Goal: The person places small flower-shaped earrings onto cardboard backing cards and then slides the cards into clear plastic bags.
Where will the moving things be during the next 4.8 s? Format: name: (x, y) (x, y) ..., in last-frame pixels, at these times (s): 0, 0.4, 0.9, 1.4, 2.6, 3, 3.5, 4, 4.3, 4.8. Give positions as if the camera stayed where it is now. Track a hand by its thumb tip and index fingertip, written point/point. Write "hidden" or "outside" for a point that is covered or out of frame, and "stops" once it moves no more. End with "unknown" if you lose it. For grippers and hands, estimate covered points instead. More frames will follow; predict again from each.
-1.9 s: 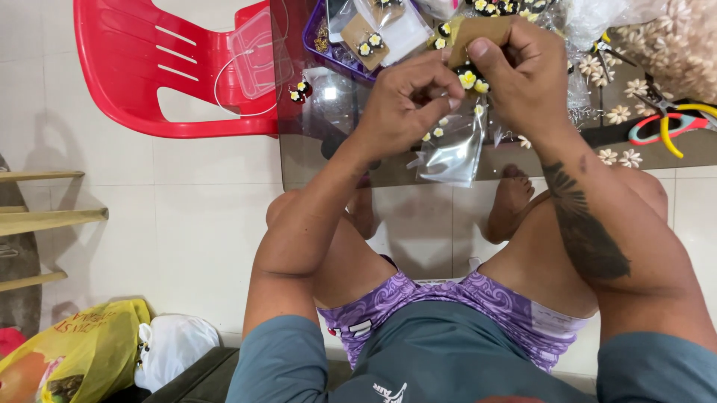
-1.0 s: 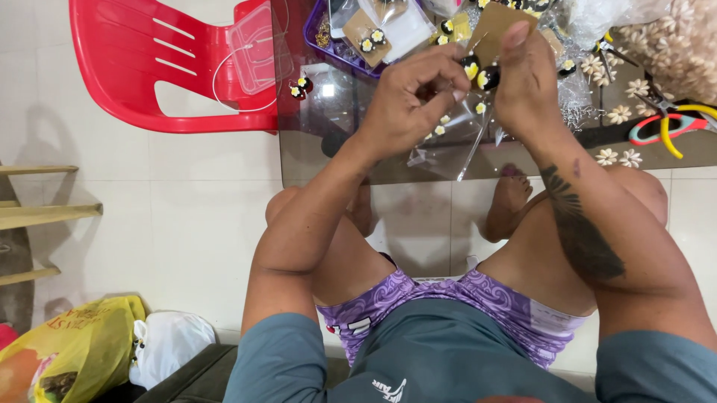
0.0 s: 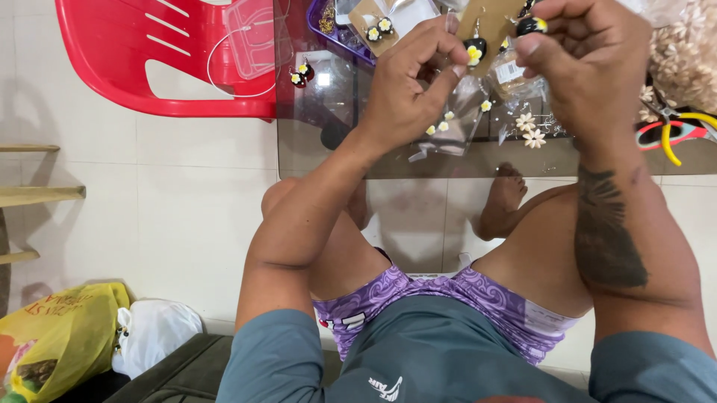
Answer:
brown cardboard card with flower earrings: (491, 31) (473, 31) (477, 39) (479, 43) (475, 55) (478, 62) (480, 71) (477, 72) (474, 84) (471, 81)
small clear plastic bag: (454, 118) (463, 122) (462, 121) (453, 121) (461, 97) (471, 93) (479, 89) (480, 80) stops
left hand: (460, 66)/(462, 69) (466, 70)/(469, 73) (467, 78)/(470, 84) (466, 74)/(465, 78) (452, 58)/(457, 26) (452, 63)/(463, 38) (463, 64)/(463, 65) (466, 63)/(461, 25) (467, 64)/(474, 57) (461, 63)/(469, 61)
right hand: (517, 35)/(533, 19) (497, 42)/(516, 36) (496, 55)/(498, 40) (483, 67)/(486, 59) (509, 60)/(526, 20) (503, 59)/(518, 34) (520, 51)/(532, 31) (518, 50)/(529, 35) (511, 55)/(523, 43) (514, 49)/(524, 34)

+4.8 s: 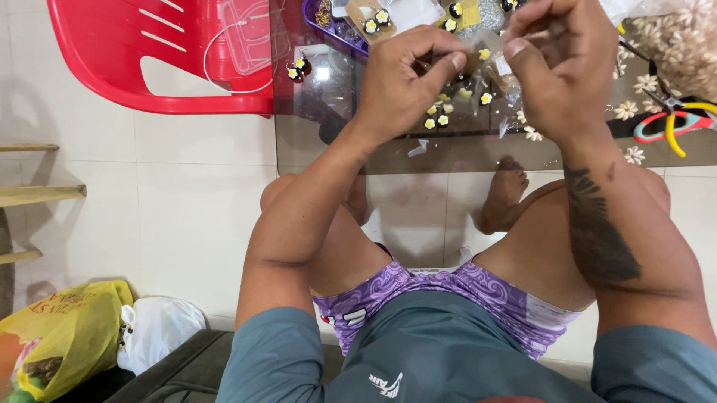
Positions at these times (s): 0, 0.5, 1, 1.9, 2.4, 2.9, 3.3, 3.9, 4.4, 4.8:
brown cardboard card with flower earrings: (470, 74) (459, 76) (458, 81) (477, 55) (488, 45) (489, 59) (489, 71) (485, 64) (478, 58) (480, 59)
small clear plastic bag: (476, 76) (463, 75) (461, 83) (482, 62) (495, 54) (502, 60) (510, 66) (507, 60) (489, 62) (493, 68)
left hand: (460, 55)/(469, 53) (454, 57)/(456, 67) (465, 56)/(471, 60) (478, 86)/(473, 85) (467, 75)/(474, 72) (481, 86)/(484, 77) (474, 107)/(491, 75) (487, 92)/(477, 94) (483, 87)/(466, 89) (471, 95)/(446, 88)
right hand: (515, 40)/(526, 24) (471, 94)/(471, 65) (475, 83)/(470, 79) (519, 42)/(516, 26) (529, 50)/(538, 50) (512, 77)/(520, 70) (502, 103)/(501, 84) (516, 73)/(520, 71) (511, 52)/(525, 62) (555, 14)/(529, 43)

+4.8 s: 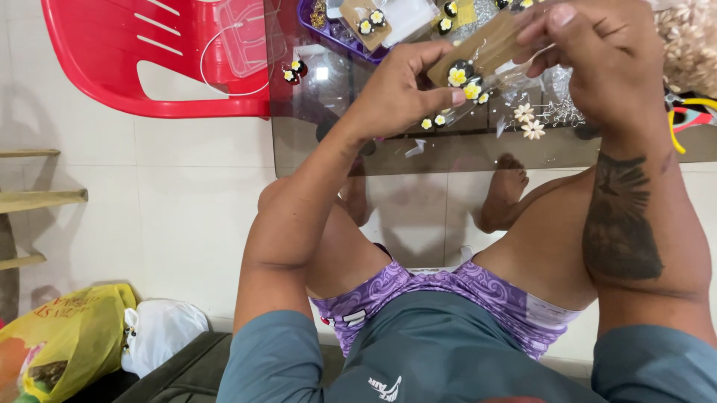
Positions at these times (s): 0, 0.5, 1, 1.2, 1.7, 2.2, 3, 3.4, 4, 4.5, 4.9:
brown cardboard card with flower earrings: (475, 58) (480, 71) (508, 59) (492, 76) (473, 84) (469, 76) (487, 76) (486, 70) (478, 68) (475, 64) (482, 73)
small clear plastic bag: (488, 67) (496, 69) (510, 68) (494, 86) (478, 89) (470, 87) (486, 79) (487, 71) (486, 66) (481, 61) (490, 67)
left hand: (466, 95)/(442, 88) (465, 97)/(452, 94) (463, 112)/(462, 100) (468, 127)/(490, 64) (466, 132)/(477, 102) (452, 124)/(461, 100) (463, 103)/(468, 97) (458, 92)/(477, 72) (464, 93)/(480, 63) (458, 93)/(472, 60) (449, 95)/(475, 63)
right hand: (550, 12)/(525, 41) (521, 58)/(527, 57) (561, 41)/(558, 45) (534, 55)/(535, 61) (508, 62)/(513, 76) (503, 90)/(503, 84) (511, 67)/(500, 86) (501, 79)/(502, 80) (496, 73)/(498, 66) (510, 64)/(502, 60) (521, 69)/(507, 66)

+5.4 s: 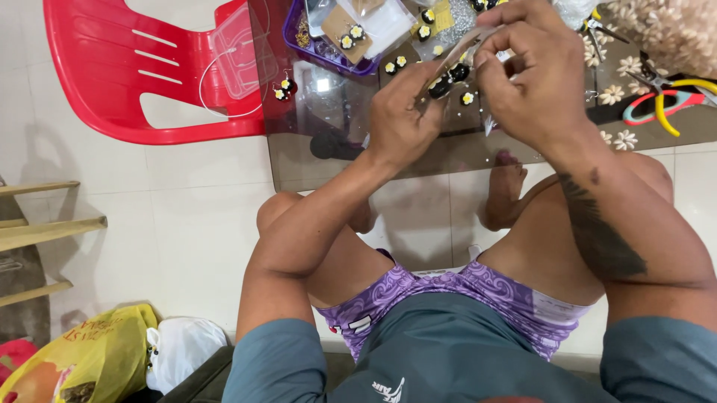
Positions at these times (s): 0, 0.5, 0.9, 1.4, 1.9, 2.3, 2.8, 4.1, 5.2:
left hand: (430, 100)/(445, 67) (427, 100)/(443, 65) (424, 94)/(442, 67) (433, 95)/(445, 91) (434, 87)/(440, 88) (427, 94)/(442, 73) (453, 90)/(454, 64) (460, 92)/(459, 48) (459, 100)/(462, 48)
right hand: (487, 52)/(482, 60) (488, 55)/(476, 58) (482, 61)/(471, 58) (478, 67)/(470, 67) (474, 74)/(468, 66) (491, 61)/(489, 56) (487, 55)/(483, 52) (485, 67)/(470, 62) (491, 60)/(475, 60)

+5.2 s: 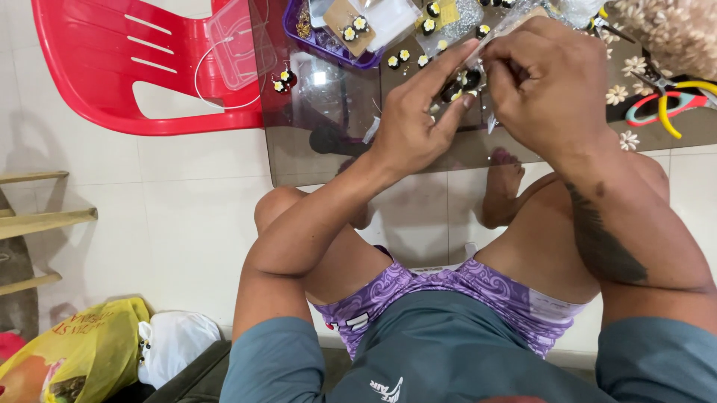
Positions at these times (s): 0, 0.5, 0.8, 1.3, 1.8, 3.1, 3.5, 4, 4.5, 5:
brown cardboard card with flower earrings: (468, 69) (464, 71) (464, 74) (462, 71) (454, 63) (452, 63) (451, 57) (452, 72) (452, 68) (457, 73)
small clear plastic bag: (476, 60) (473, 62) (472, 64) (470, 64) (462, 60) (459, 58) (462, 52) (460, 61) (458, 57) (466, 59)
left hand: (467, 97)/(473, 44) (467, 96)/(469, 40) (467, 98)/(474, 45) (471, 100)/(472, 48) (466, 91)/(461, 42) (466, 94)/(460, 40) (457, 88)/(458, 39) (456, 94)/(464, 43) (444, 72)/(465, 38) (449, 67)/(475, 46)
right hand: (501, 57)/(485, 57) (500, 60)/(485, 57) (501, 63)/(486, 66) (491, 46)/(502, 45) (499, 42)/(488, 40) (516, 53)/(474, 45) (506, 47)/(503, 48) (473, 84)/(472, 46) (473, 86)/(471, 73) (469, 103)/(468, 93)

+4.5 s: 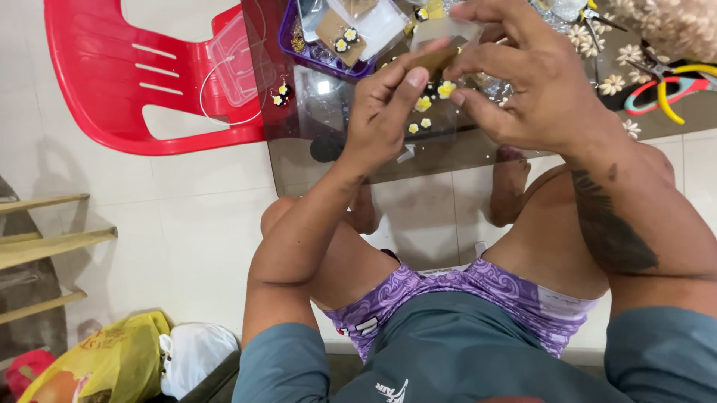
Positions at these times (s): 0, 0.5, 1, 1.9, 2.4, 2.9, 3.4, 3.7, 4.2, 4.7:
brown cardboard card with flower earrings: (435, 72) (440, 75) (447, 74) (458, 43) (464, 56) (469, 56) (478, 58) (464, 78) (453, 81) (444, 82)
small clear plastic bag: (439, 60) (448, 62) (454, 61) (466, 42) (471, 53) (477, 55) (489, 57) (473, 64) (462, 67) (453, 70)
left hand: (427, 76)/(445, 42) (431, 71)/(456, 48) (436, 71)/(460, 46) (443, 87)/(444, 59) (452, 98)/(451, 51) (456, 102)/(456, 61) (454, 101)/(458, 51) (441, 83)/(456, 66) (430, 72)/(448, 56) (429, 70)/(447, 52)
right hand: (456, 87)/(453, 75) (455, 104)/(453, 94) (453, 104)/(450, 87) (484, 57)/(490, 49) (482, 76)/(478, 75) (510, 32)/(512, 17) (520, 31)/(525, 38) (492, 57)/(495, 62) (460, 79)/(458, 50) (456, 78)/(451, 58)

